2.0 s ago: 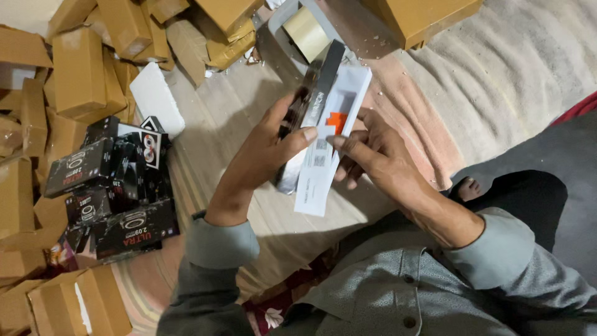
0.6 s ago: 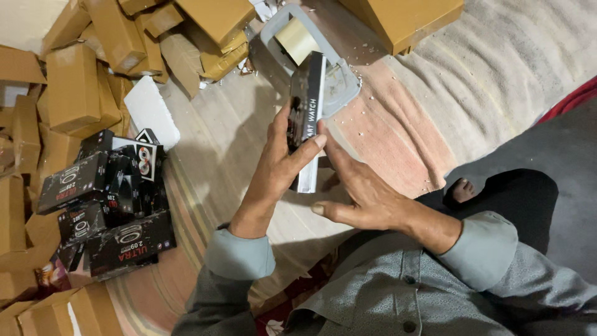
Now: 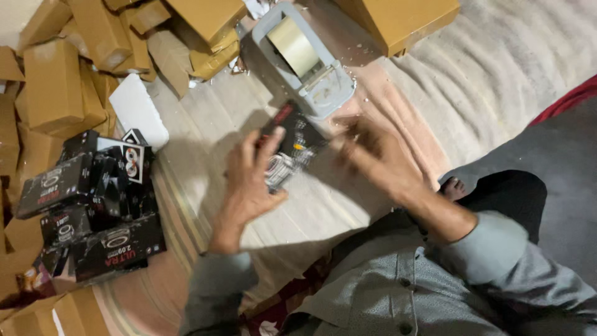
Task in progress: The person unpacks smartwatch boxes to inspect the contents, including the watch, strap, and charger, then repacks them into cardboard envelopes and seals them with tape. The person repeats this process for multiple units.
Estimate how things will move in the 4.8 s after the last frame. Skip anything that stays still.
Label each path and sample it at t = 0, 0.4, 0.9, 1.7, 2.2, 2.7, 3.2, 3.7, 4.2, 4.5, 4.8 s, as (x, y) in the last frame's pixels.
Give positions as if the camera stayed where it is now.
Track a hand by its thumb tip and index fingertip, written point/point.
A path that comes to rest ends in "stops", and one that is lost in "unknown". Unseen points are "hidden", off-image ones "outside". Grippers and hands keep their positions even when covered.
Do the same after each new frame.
black smartwatch box (printed lid): (289, 147) (217, 148) (186, 162) (186, 162) (186, 162) (186, 162) (200, 163) (212, 123) (276, 103) (257, 123) (207, 127)
flat brown cardboard mailer box: (396, 17) (401, 9) (272, 104) (225, 187) (253, 183) (221, 186) (144, 248) (131, 213) (211, 157) (215, 160) (205, 148)
left hand: (285, 192)/(278, 132) (218, 183)/(214, 138) (238, 173)/(216, 130) (253, 151)/(242, 124) (246, 140)/(248, 128) (217, 158)/(222, 151) (121, 236)/(135, 230) (125, 183)/(138, 180) (217, 90)/(226, 102) (233, 98)/(249, 108) (212, 96)/(234, 103)
right hand: (338, 145)/(337, 129) (394, 43)/outside (319, 183)/(357, 91) (281, 173)/(284, 135) (309, 140)/(299, 155) (268, 169)/(274, 164) (227, 164)/(228, 105) (289, 107)/(291, 98) (359, 80)/(365, 66) (326, 102)/(332, 77) (232, 177)/(231, 124)

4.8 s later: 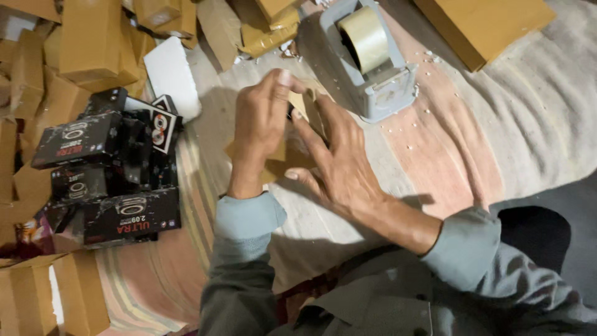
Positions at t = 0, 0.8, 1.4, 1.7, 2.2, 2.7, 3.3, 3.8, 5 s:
black smartwatch box (printed lid): (291, 112) (287, 112) (278, 122) (274, 122) hidden hidden hidden hidden hidden
flat brown cardboard mailer box: (285, 135) (291, 124) (282, 128) (282, 129) (293, 132) (277, 125) (287, 128) (285, 134) (290, 131)
left hand: (284, 75)/(297, 87) (262, 100)/(247, 67) (253, 102)/(272, 82) (262, 93)/(275, 85) (271, 110)/(278, 91) (313, 161)/(262, 96) (350, 126)/(340, 100) (373, 124)/(339, 102) (373, 120)/(338, 101)
right hand: (287, 168)/(301, 111) (301, 130)/(302, 110) (314, 122)/(304, 107) (311, 127)/(305, 106) (304, 153)/(302, 122) (332, 184)/(301, 121) (396, 67)/(409, 69) (374, 69)/(384, 75) (397, 111)/(398, 123)

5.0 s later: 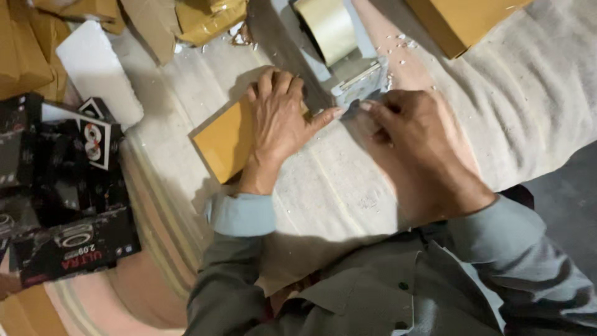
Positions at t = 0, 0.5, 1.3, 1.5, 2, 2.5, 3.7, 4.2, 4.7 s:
flat brown cardboard mailer box: (244, 133) (227, 163) (226, 160) (232, 158) (233, 162) (246, 186) (263, 152) (269, 175) (278, 179)
left hand: (338, 113)/(297, 90) (300, 172)/(253, 113) (293, 162)/(244, 125) (294, 165)/(245, 123) (286, 185)/(245, 113) (293, 184)/(259, 118) (254, 148)/(214, 126) (235, 171)/(212, 181) (284, 169)/(273, 122)
right hand: (365, 106)/(368, 119) (290, 160)/(303, 171) (272, 138)/(300, 115) (279, 137)/(305, 114) (277, 141)/(293, 122) (276, 142)/(303, 109) (271, 127)/(285, 88) (297, 143)/(297, 136) (315, 138)/(288, 109)

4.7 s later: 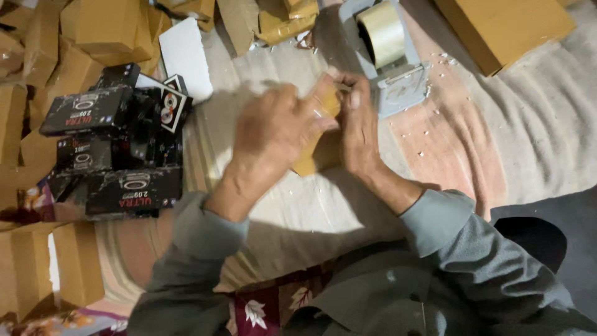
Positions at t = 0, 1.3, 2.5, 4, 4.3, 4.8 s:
flat brown cardboard mailer box: (319, 131) (290, 120) (304, 117) (307, 114) (303, 110) (297, 130)
left hand: (325, 125)/(322, 88) (288, 104)/(270, 104) (301, 112)/(282, 94) (309, 152)/(295, 98) (290, 139)/(279, 109) (285, 114)/(280, 106)
right hand: (355, 91)/(337, 75) (291, 104)/(307, 88) (309, 105)/(320, 80) (323, 156)/(307, 104) (313, 127)/(315, 101) (291, 122)/(297, 100)

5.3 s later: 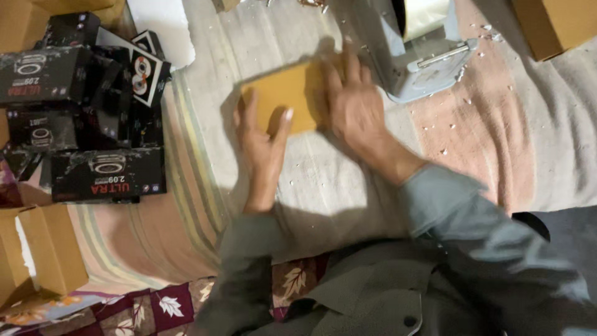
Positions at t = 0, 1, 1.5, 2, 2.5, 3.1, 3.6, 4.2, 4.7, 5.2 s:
flat brown cardboard mailer box: (291, 98) (334, 155) hidden hidden hidden hidden hidden hidden hidden hidden
black smartwatch box (printed lid): (131, 64) (131, 64) (131, 64) (131, 64) (111, 68) (296, 117) (326, 110) (304, 115) (308, 101) (320, 93)
white plastic watch tray: hidden hidden hidden hidden hidden hidden (327, 110) (319, 113) (328, 97) (351, 96)
orange watch strap: hidden hidden hidden hidden hidden hidden hidden hidden (331, 136) (339, 116)
left hand: (290, 109)/(253, 85) (235, 124)/(260, 124) (276, 118)/(282, 120) (271, 119)/(273, 122) (146, 84)/(124, 67) (281, 125)/(281, 123) (316, 102)/(302, 83) (292, 94)/(303, 89) (312, 75)/(309, 72) (334, 87)/(328, 58)
right hand: (322, 93)/(327, 55) (359, 210)/(364, 138) unknown

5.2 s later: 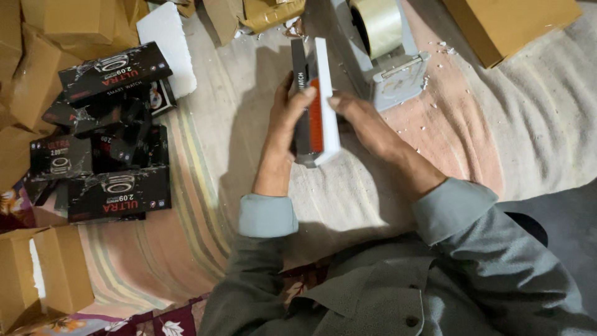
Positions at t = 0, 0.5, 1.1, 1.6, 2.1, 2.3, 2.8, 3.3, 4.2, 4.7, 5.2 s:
black smartwatch box (printed lid): (301, 103) (260, 92) (233, 117) stops
white plastic watch tray: (326, 101) (317, 96) (303, 103) (337, 114) (329, 115) (305, 112) (276, 118) (272, 107) (302, 115) (300, 110) (306, 119)
smartwatch body: hidden (307, 60) hidden hidden hidden (332, 83) (332, 83) (334, 90) (336, 103) (355, 110) (345, 116)
orange watch strap: (315, 117) (301, 117) (326, 116) (327, 143) stops
left hand: (308, 91)/(304, 72) (260, 88)/(258, 61) (270, 106)/(268, 88) (301, 112)/(284, 94) (309, 115)/(306, 108) (297, 119)/(304, 112) (266, 106)/(268, 97) (257, 96)/(264, 85) (284, 100)/(290, 82) (280, 96)/(269, 60) (284, 99)/(281, 68)
right hand: (333, 100)/(325, 95) (342, 121)/(330, 118) (330, 132)/(310, 138) (311, 184)/(300, 198) (354, 153)/(365, 132) (319, 185)/(314, 158) (343, 147)/(334, 141) (322, 93)/(331, 64) (351, 97)/(338, 95) (380, 79)/(344, 115) (358, 91)/(337, 123)

